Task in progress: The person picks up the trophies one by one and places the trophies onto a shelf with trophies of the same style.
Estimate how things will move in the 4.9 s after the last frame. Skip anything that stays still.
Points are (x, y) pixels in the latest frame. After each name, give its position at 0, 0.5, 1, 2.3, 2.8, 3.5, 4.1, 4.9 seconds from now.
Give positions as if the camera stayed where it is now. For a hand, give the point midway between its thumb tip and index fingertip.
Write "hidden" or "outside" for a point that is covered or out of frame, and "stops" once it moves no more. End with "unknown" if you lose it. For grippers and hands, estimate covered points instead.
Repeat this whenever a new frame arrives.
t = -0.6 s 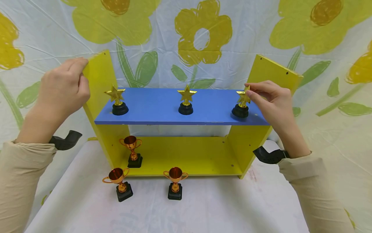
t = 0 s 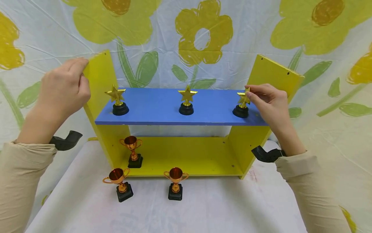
right hand: (253, 90) (253, 90) (258, 86) (259, 102) (252, 113) (241, 129) (229, 140) (214, 146)

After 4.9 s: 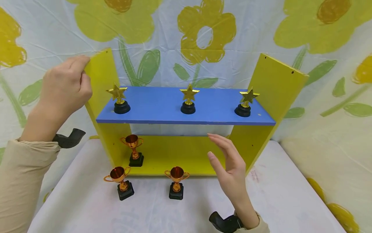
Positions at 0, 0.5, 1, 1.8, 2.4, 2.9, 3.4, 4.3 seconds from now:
right hand: (217, 146) (204, 149) (195, 152) (183, 163) (180, 173) stops

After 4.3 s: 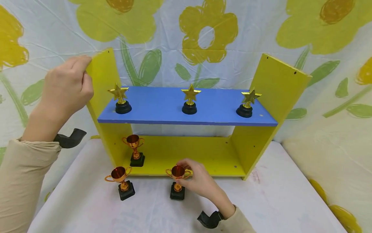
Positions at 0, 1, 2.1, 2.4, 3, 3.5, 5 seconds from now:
bronze cup trophy: (178, 182) (180, 176) (182, 168) (183, 164) (183, 155) (184, 151) (184, 152)
right hand: (182, 174) (184, 167) (188, 158) (188, 154) (188, 145) (189, 141) (189, 141)

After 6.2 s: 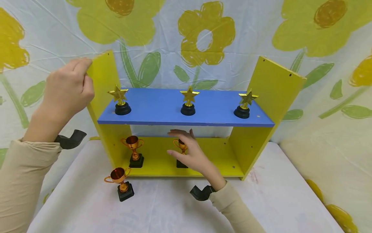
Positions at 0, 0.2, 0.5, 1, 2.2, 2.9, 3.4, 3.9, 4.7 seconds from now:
right hand: (173, 143) (169, 144) (163, 144) (152, 146) (131, 161) (124, 173) (125, 175) (124, 175) (127, 172)

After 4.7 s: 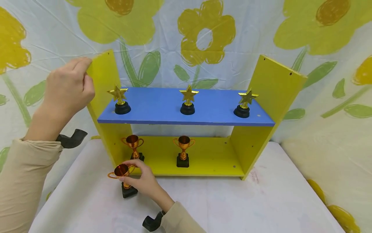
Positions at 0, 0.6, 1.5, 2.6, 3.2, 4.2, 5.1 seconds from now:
bronze cup trophy: (126, 181) (139, 175) (159, 173) (192, 173) (216, 166) (226, 157) (229, 155)
right hand: (127, 171) (142, 165) (163, 163) (201, 164) (227, 157) (238, 146) (241, 144)

